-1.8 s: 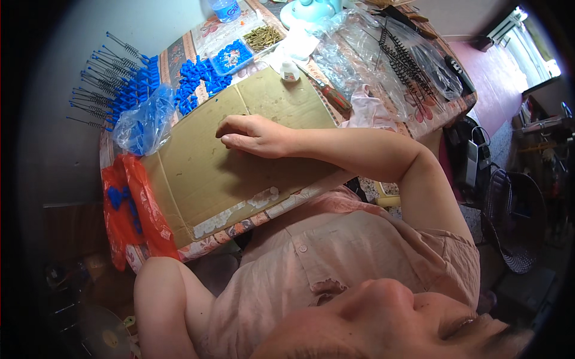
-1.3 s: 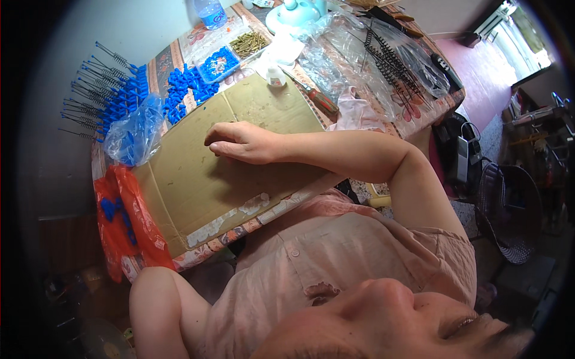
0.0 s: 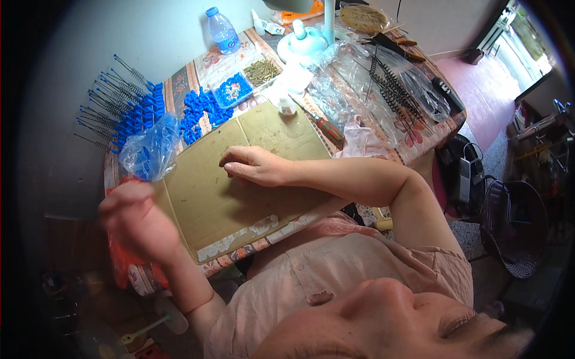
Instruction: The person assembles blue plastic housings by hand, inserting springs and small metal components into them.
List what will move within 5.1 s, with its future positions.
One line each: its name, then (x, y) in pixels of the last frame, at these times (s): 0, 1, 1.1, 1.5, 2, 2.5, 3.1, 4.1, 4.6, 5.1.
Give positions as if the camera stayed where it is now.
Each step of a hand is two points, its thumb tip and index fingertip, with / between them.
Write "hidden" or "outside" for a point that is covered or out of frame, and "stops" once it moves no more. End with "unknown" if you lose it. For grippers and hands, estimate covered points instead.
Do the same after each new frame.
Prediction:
left hand: (129, 211)/(124, 200) (208, 162)/(213, 167) (211, 163)/(214, 166) (216, 165)/(219, 165) (217, 162)/(225, 162) (215, 162)/(226, 163) (221, 165)/(227, 165) (229, 167)/(229, 171) (227, 166)/(228, 169) (178, 164)/(187, 161)
right hand: (226, 169)/(223, 166) (227, 164)/(227, 170) (226, 164)/(229, 169) (226, 172)/(234, 177) (231, 160)/(231, 164) (232, 163)/(231, 163) (233, 163)/(232, 164) (232, 168)/(233, 165) (232, 159)/(233, 165) (237, 154)/(236, 161)

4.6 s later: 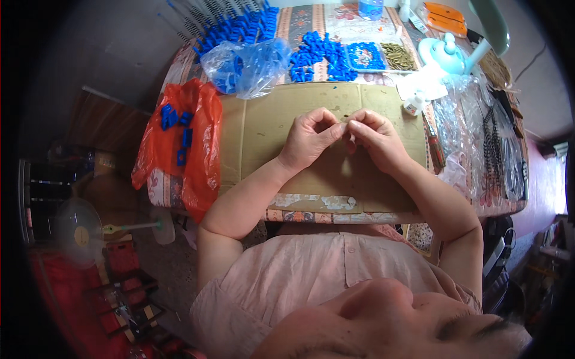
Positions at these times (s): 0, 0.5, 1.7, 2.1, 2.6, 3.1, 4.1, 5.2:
blue plastic plate with round hole: (181, 157) (181, 157) (181, 157) (181, 157) (180, 154) (163, 143) (347, 120) (346, 132)
blue slotted plastic housing: hidden hidden (169, 110) (164, 119) (174, 155) (158, 149) (308, 119) (326, 109)
left hand: (342, 127)/(339, 130) (301, 95)/(311, 98) (181, 109)/(174, 105) (160, 120)/(163, 119) (186, 151)/(177, 149) (175, 138)/(174, 139) (327, 116)/(326, 107) (336, 127)/(334, 122)
right hand: (354, 124)/(349, 129) (359, 122)/(352, 127) (350, 129)/(349, 127) (349, 131)/(348, 130) (348, 131)/(347, 130) (343, 133)/(342, 133) (356, 116)/(354, 120) (348, 127)/(347, 125)

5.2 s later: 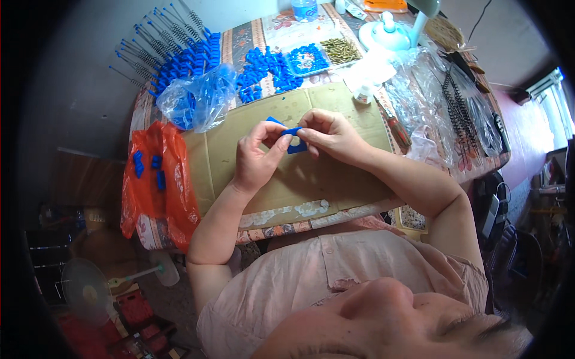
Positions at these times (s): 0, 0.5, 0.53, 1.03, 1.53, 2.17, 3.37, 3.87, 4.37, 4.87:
blue plastic plate with round hole: (295, 141) (294, 142) (294, 142) (299, 139) (294, 138) (299, 133) (297, 129) (293, 126) stops
left hand: (289, 137)/(285, 133) (284, 135)/(283, 136) (285, 135)/(283, 136) (296, 142)/(292, 133) (282, 131)/(284, 133) (292, 139)/(291, 131) (286, 137)/(290, 122) (283, 133)/(286, 117) (279, 129)/(285, 115) (280, 128)/(299, 121)
right hand: (300, 134)/(299, 133) (296, 140)/(297, 141) (297, 138)/(298, 142) (302, 127)/(303, 140) (298, 145)/(297, 139) (303, 129)/(302, 135) (302, 128)/(301, 137) (300, 134)/(299, 140) (302, 130)/(302, 143) (307, 126)/(308, 144)

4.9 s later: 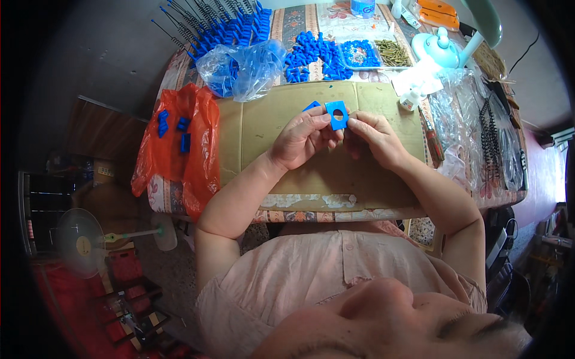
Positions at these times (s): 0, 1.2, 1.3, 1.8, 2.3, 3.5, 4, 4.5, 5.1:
blue plastic plate with round hole: (337, 115) (341, 112) (342, 112) (339, 115) (341, 117) (347, 122) stops
small white glue bottle: (411, 101) (411, 94) (412, 89) (375, 110) (386, 106) (382, 113) stops
left hand: (326, 114)/(344, 112) (326, 110)/(352, 111) (327, 110)/(352, 111) (324, 111)/(349, 113) (328, 113)/(351, 114) (332, 117)/(357, 119) stops
right hand: (352, 119)/(349, 137) (409, 101)/(412, 89) (408, 93)/(406, 78) (377, 121)/(371, 103) (387, 116)/(379, 95) (386, 119)/(376, 101) stops

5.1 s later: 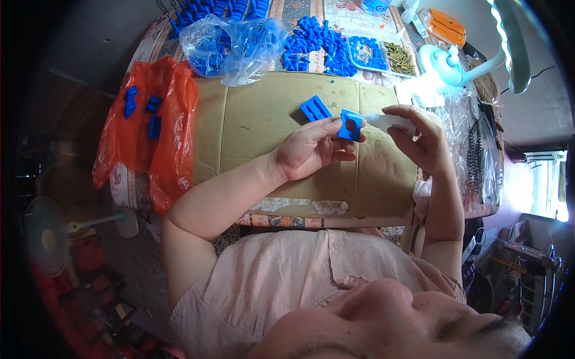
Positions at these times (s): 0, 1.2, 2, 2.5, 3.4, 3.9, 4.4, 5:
small white glue bottle: (391, 123) (401, 120) (405, 119) (400, 121) (389, 133) (392, 130) (389, 133) (400, 131)
right hand: (393, 131)/(389, 112) (403, 127)/(398, 110) (405, 124)/(401, 107) (402, 127)/(397, 110) (393, 140)/(385, 121) (395, 137)/(388, 118) (392, 140)/(384, 121) (404, 137)/(396, 121)

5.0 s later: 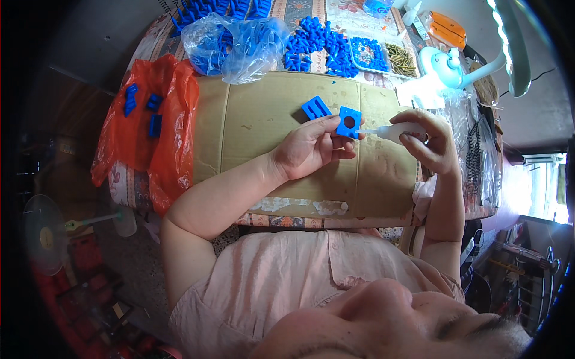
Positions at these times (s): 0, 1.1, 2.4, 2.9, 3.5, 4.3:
small white glue bottle: (402, 133) (421, 110) (389, 129) (394, 126) (412, 94) (398, 98)
right hand: (405, 139)/(398, 122) (429, 116)/(414, 96) (387, 131)/(382, 117) (398, 128)/(389, 112) (406, 102)/(409, 86) (409, 115)/(416, 105)

